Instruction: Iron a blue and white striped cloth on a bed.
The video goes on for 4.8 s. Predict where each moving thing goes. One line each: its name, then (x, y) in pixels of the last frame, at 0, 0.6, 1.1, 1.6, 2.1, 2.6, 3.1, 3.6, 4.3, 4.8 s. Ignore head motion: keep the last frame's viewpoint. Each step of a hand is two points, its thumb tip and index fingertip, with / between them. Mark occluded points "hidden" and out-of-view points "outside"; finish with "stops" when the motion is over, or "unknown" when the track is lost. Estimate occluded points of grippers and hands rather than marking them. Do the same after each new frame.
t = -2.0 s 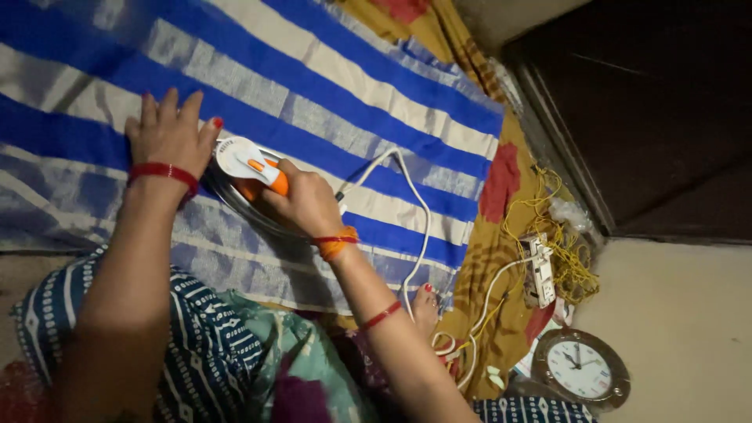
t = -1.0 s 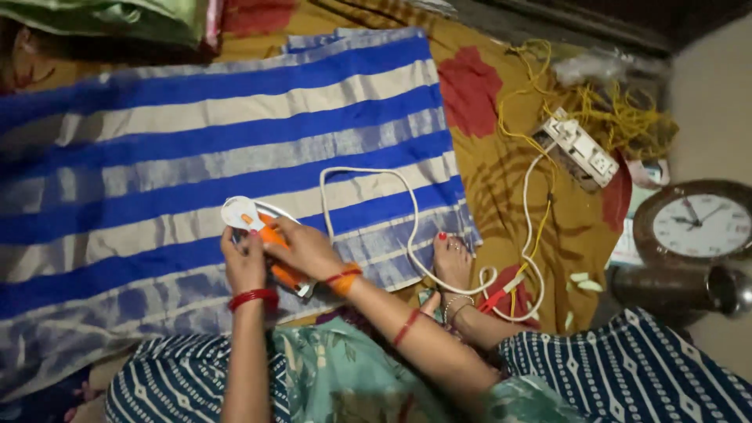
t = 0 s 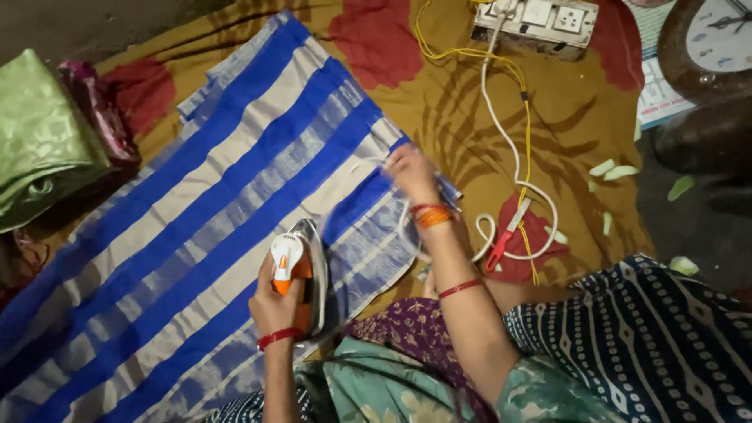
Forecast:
orange and white electric iron: (298, 275) (343, 223) (323, 222) (334, 181) (345, 194) (302, 137) (303, 196) (258, 181) (244, 211) (246, 227)
white power cord: (388, 167) (441, 128) (415, 115) stops
left hand: (296, 278)/(269, 253) (343, 225)/(320, 198) (299, 281)/(278, 266) (339, 289)/(295, 256) (318, 258)/(284, 235) (318, 249)/(292, 227) (318, 252)/(292, 230) (311, 257)/(285, 235) (258, 296)/(230, 283) (256, 296)/(228, 282)
right hand: (392, 169)/(399, 162) (419, 142)/(419, 140) (314, 232)/(330, 211) (319, 174)/(328, 150) (331, 187)/(338, 168) (295, 132)/(305, 119) (291, 199)/(297, 176) (246, 180)/(256, 158) (223, 214)/(245, 189) (225, 231)/(244, 204)

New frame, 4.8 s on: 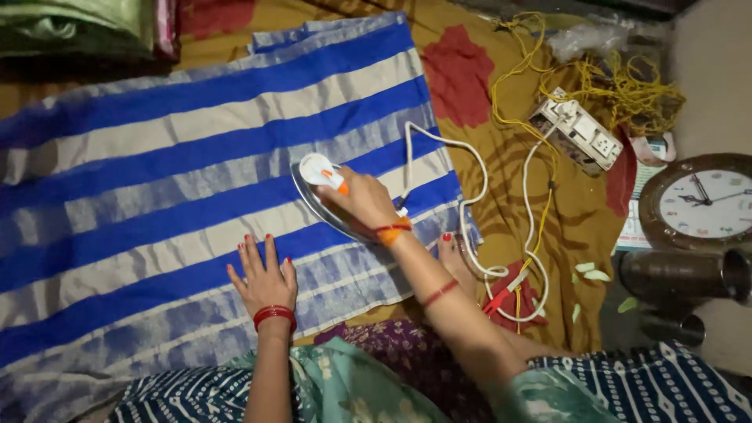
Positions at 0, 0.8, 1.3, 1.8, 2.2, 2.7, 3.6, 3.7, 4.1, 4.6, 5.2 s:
orange and white electric iron: (334, 195) (320, 167) (349, 180) (370, 160) (390, 158) (399, 133) (421, 146) (416, 164) (404, 180) (398, 188) (385, 176)
right hand: (320, 189)/(337, 174) (308, 162)/(327, 151) (342, 174)/(361, 163) (358, 148)/(377, 145) (383, 144)/(404, 143) (391, 114)/(412, 117) (417, 124)/(432, 126) (412, 142)/(428, 143) (398, 161)/(416, 162) (389, 171)/(405, 173) (379, 161)/(396, 163)

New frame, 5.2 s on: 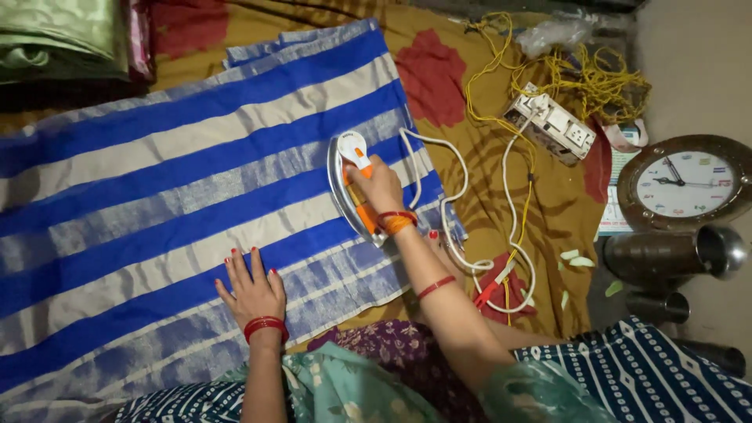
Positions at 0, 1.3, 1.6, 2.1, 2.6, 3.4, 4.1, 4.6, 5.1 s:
orange and white electric iron: (357, 183) (335, 212) (345, 221) (331, 215) (339, 241) (314, 259) (176, 225) (194, 256) (161, 250)
left hand: (271, 272)/(253, 249) (271, 275)/(254, 254) (247, 279)/(222, 259) (234, 283)/(199, 270) (192, 284)/(150, 272) (151, 264)/(112, 247) (137, 245)/(97, 229) (130, 258)/(91, 244) (123, 253)/(84, 240)
right hand: (349, 170)/(367, 170) (328, 202)/(341, 193) (336, 211)/(350, 200) (324, 205)/(337, 197) (328, 231)/(346, 221) (307, 262)/(324, 249) (168, 218)/(182, 203) (183, 251)/(201, 237) (160, 248)/(174, 230)

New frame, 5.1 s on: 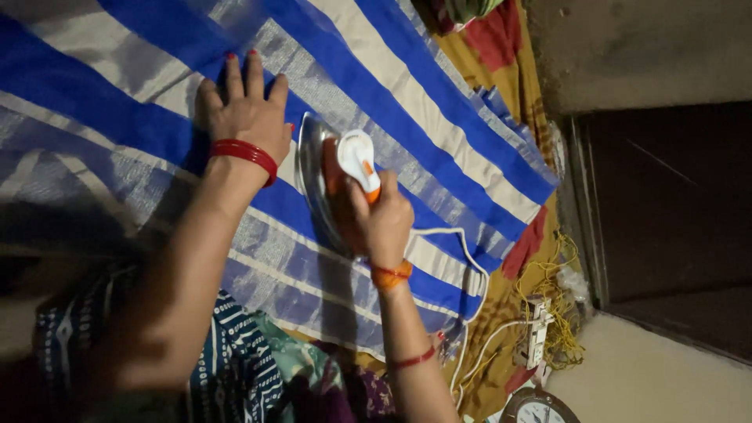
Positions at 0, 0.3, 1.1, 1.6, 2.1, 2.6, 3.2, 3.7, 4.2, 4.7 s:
orange and white electric iron: (343, 182) (347, 159) (332, 143) (353, 207) (387, 114) (353, 154) (348, 115) (382, 136) (427, 100) (450, 130)
left hand: (290, 125)/(280, 75) (284, 123)/(277, 76) (296, 115)/(281, 80) (288, 132)/(280, 77) (297, 137)/(294, 82) (286, 126)/(279, 69) (293, 130)/(276, 69) (292, 131)/(280, 72) (292, 136)/(283, 78) (292, 140)/(283, 80)
right hand: (349, 184)/(374, 186) (350, 152)/(372, 158) (330, 131)/(358, 138) (352, 197)/(375, 203) (391, 102)/(414, 109) (353, 148)/(381, 144) (350, 106)/(379, 103) (385, 122)/(408, 132) (437, 75)/(455, 86) (461, 109)/(474, 121)

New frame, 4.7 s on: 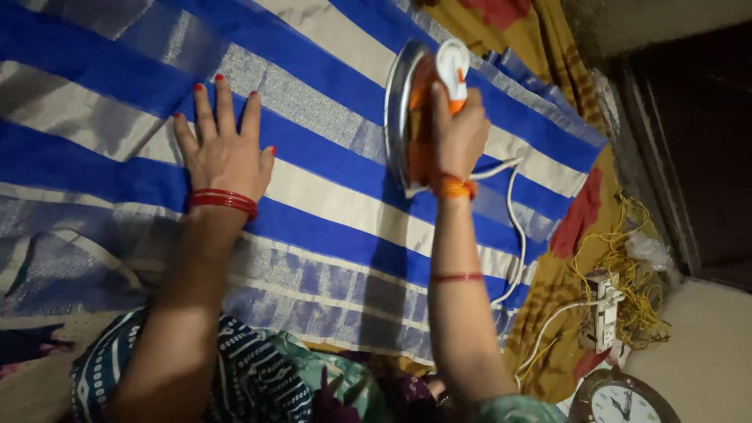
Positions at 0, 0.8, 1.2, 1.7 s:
orange and white electric iron: (431, 112) (456, 128) (545, 32) outside
left hand: (271, 149)/(251, 91) (280, 153)/(264, 94) (290, 157)/(273, 97) (295, 175)/(276, 118)
right hand: (437, 86)/(455, 97) (477, 103)/(469, 112) (575, 11)/(560, 14) outside

